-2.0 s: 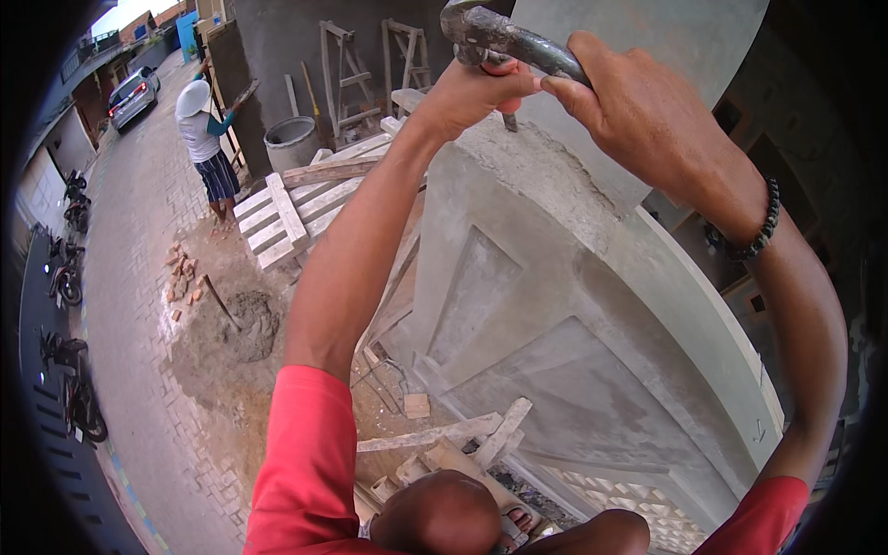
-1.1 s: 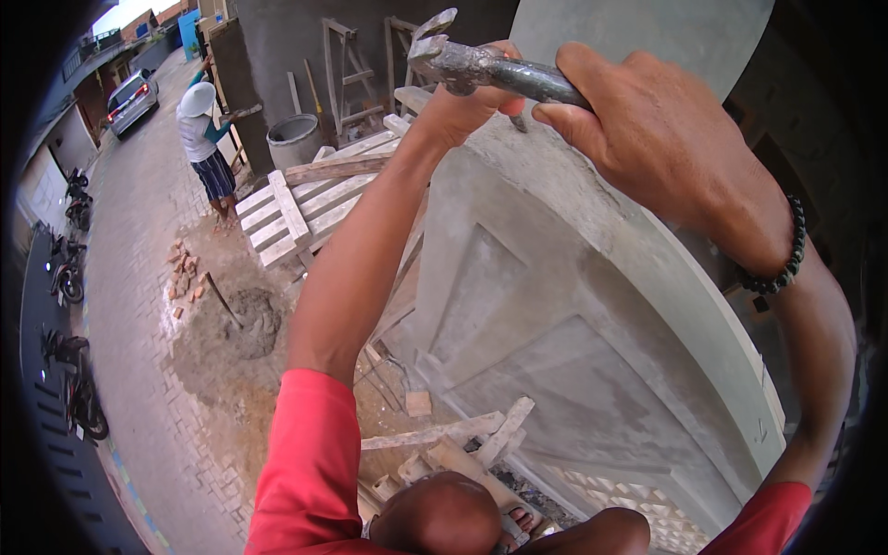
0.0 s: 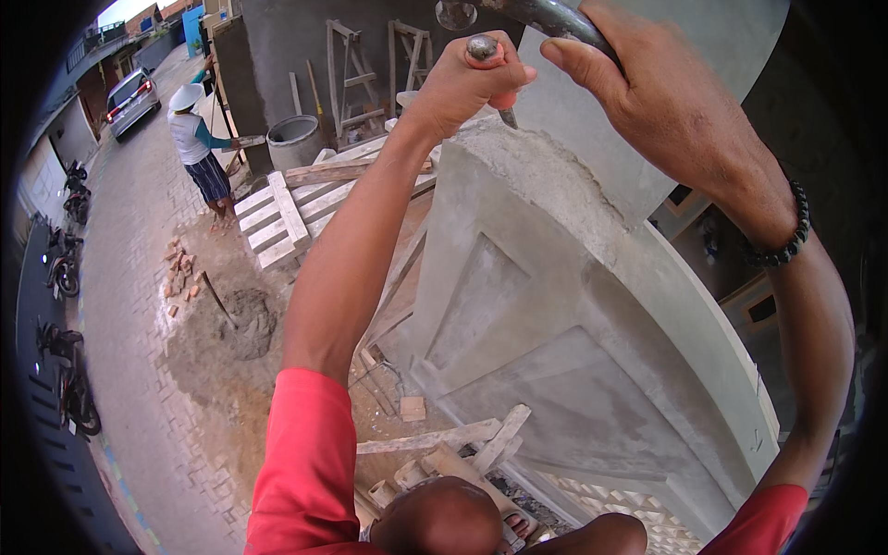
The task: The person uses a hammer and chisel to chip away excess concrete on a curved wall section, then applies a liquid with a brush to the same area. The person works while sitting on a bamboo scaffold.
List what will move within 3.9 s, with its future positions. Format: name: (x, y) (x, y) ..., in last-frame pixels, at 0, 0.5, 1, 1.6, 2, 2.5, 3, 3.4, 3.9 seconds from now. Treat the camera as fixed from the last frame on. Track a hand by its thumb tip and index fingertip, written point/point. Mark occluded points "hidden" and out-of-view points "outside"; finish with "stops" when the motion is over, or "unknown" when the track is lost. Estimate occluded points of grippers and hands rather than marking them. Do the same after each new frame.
metal claw hammer: (548, 17) (556, 21) (573, 23) (523, 52) (611, 29) (570, 34) (545, 39) (612, 29) (521, 56)
steel chisel with orange grip: (497, 89) (502, 96) (500, 91) (510, 102) (502, 89) (499, 76) (501, 87) (503, 81) (502, 105)
right hand: (558, 46)/(590, 58) (575, 57)/(613, 83) (579, 52)/(609, 88) (548, 83)/(587, 91) (561, 24)/(590, 57) (556, 8)/(587, 53) (556, 59)/(585, 69) (596, 36)/(632, 78) (544, 85)/(579, 88)

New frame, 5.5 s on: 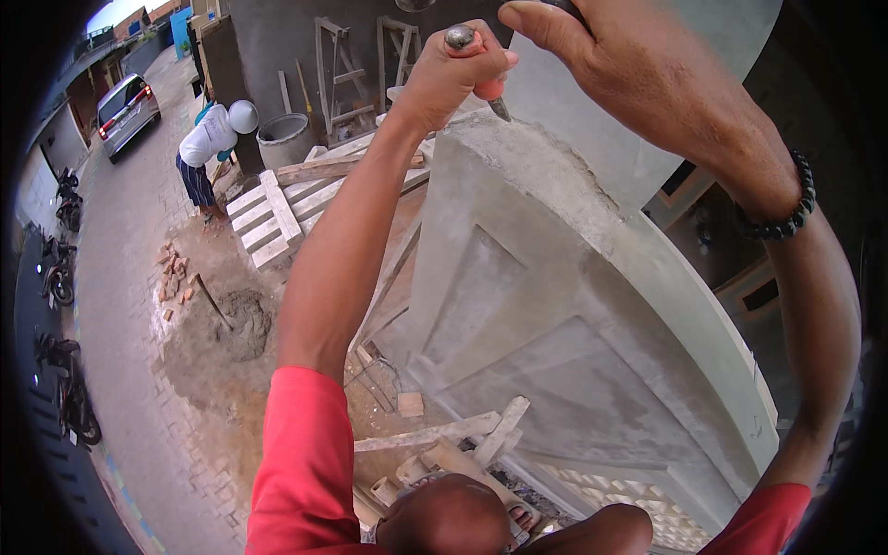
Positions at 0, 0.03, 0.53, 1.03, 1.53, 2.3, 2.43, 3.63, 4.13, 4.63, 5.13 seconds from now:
metal claw hammer: (555, 4) (568, 5) (563, 22) (628, 10) (573, 26) (603, 6) outside (569, 26) (527, 60) (574, 78) (588, 114)
steel chisel with orange grip: (484, 82) (481, 84) (503, 95) (486, 92) (485, 88) (476, 92) (472, 95) (483, 101) (488, 101) (509, 110) (503, 95)
left hand: (515, 63)/(496, 71) (514, 63)/(496, 71) (534, 79)/(515, 83) (519, 73)/(503, 80) (520, 68)/(501, 75) (506, 72)/(489, 79) (510, 77)/(494, 84) (510, 79)/(493, 85) (519, 78)/(508, 81) (551, 97)/(536, 100) (546, 80)/(527, 82)
right hand: (526, 7)/(574, 43) outside/(568, 36) (541, 66)/(572, 61) (555, 25)/(582, 40) (574, 44)/(605, 73) outside/(576, 33) (527, 38)/(567, 48) (568, 80)/(605, 81) (552, 97)/(595, 93) (584, 111)/(627, 111) (620, 159)/(649, 155)

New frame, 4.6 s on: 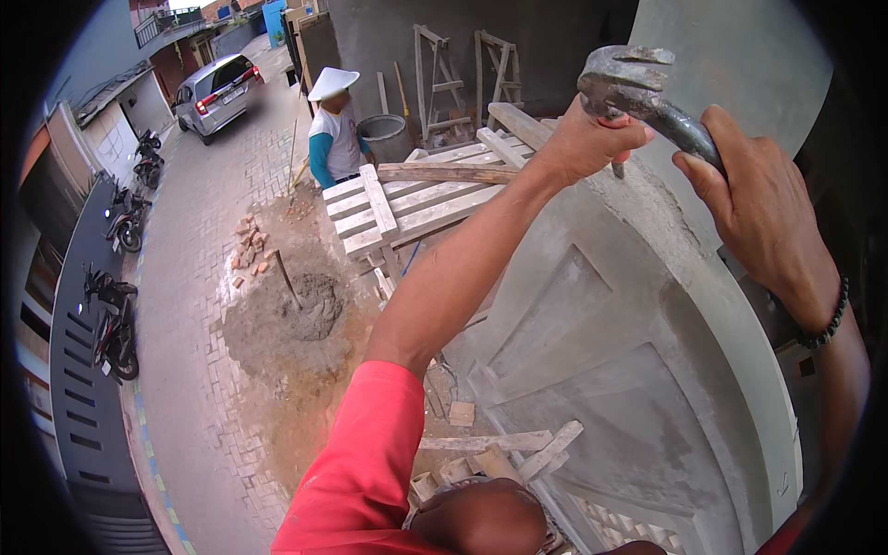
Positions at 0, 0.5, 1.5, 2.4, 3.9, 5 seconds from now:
metal claw hammer: (673, 122) (682, 154) (656, 503) (560, 493) (539, 508) (536, 514)
steel chisel with orange grip: (615, 142) (612, 128) (521, 328) (532, 453) (537, 477) (532, 480)
left hand: (651, 135)/(639, 135) (648, 119)/(632, 118) (592, 342)/(559, 338) (555, 442)/(546, 445) (558, 473)/(553, 484) (550, 483)/(545, 489)
right hand: (680, 152)/(713, 154) (705, 196)/(728, 195) (649, 531)/(657, 500) (552, 512)/(552, 498) (531, 519)/(527, 508) (529, 529)/(525, 522)

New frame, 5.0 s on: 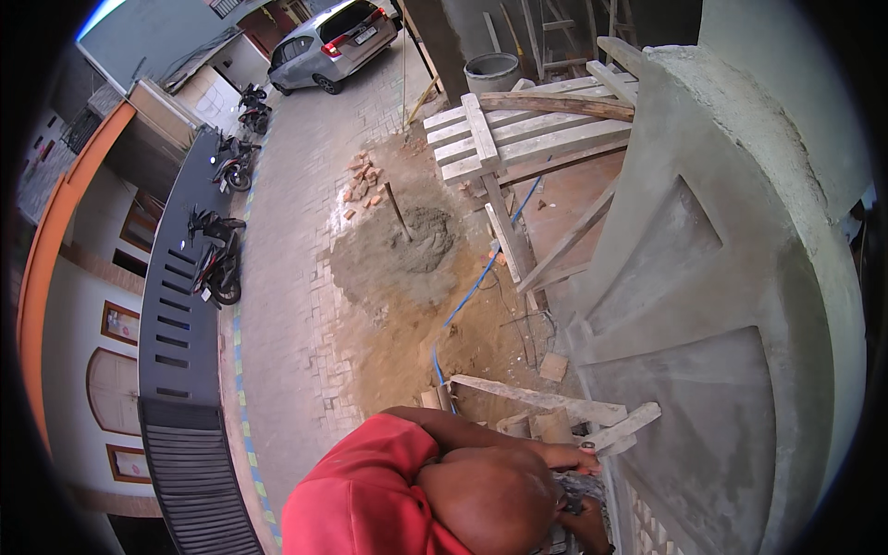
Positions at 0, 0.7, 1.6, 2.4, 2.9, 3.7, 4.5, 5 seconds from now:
metal claw hammer: (574, 498) (573, 499) (569, 501) (576, 501) (567, 499) (556, 491) stops
left hand: (601, 468)/(594, 474) (602, 467)/(593, 474) (599, 471)/(593, 474) (598, 471)/(589, 469) (592, 472)/(585, 473) (769, 340)/(809, 237) (659, 129)/(624, 98) (716, 182)/(673, 115)
right hand: (560, 512)/(560, 504) (556, 512)/(559, 509) (552, 511)/(555, 503) (553, 511)/(555, 498) (550, 509)/(548, 498) (557, 490)/(559, 479) (553, 493)/(555, 482) (553, 502)/(555, 490)

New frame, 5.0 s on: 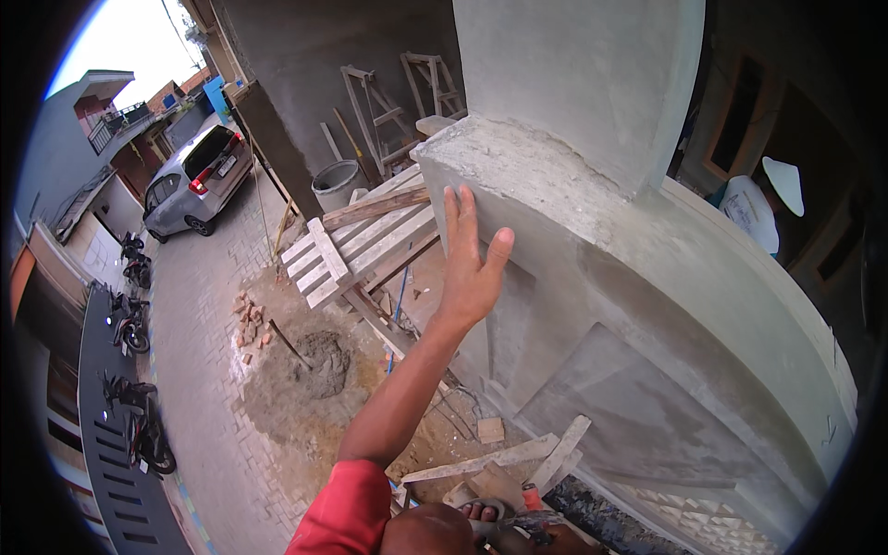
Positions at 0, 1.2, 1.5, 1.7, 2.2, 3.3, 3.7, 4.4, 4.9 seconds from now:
metal claw hammer: (537, 529) (536, 531) (518, 531) (513, 537) (563, 529) outside outside stops
steel chisel with orange grip: (531, 499) (533, 501) (523, 512) (514, 512) (534, 505) (569, 540) outside outside outside
left hand: (507, 231)/(459, 190) (560, 458)/(572, 434) (538, 509)/(546, 502) (542, 505)/(538, 507) (568, 493)/(557, 500) (614, 529)/(601, 526) outside outside outside
right hand: (534, 537)/(532, 526) (526, 550)/(525, 537) (516, 553)/(517, 534) outside/(512, 540) (553, 550)/(559, 534) outside outside outside outside

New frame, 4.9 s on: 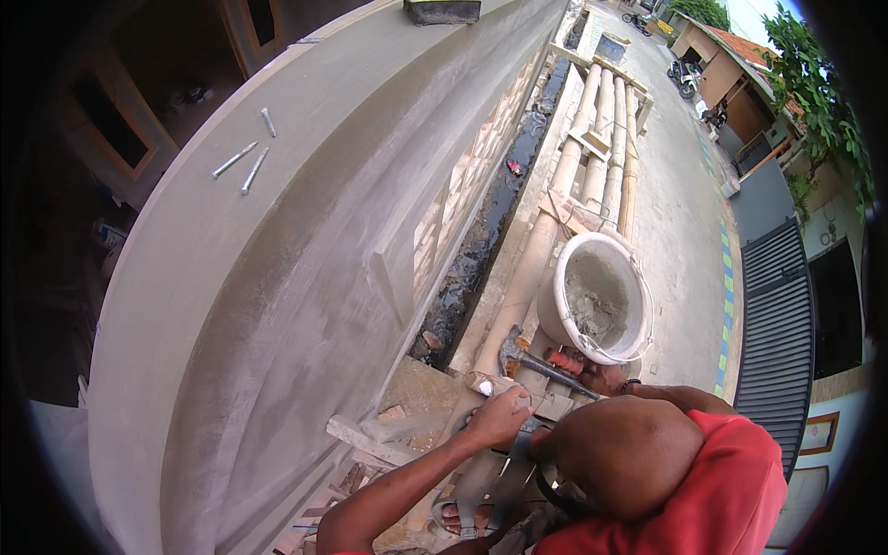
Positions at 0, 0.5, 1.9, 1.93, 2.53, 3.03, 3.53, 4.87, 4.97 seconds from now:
right hand: (578, 372)/(574, 353) (582, 408)/(566, 394) (640, 404)/(639, 419) (638, 403)/(637, 418) (545, 424)/(535, 431) (405, 409)/(403, 416) (390, 362)/(390, 372) (713, 288)/(675, 299) (715, 283)/(678, 295)

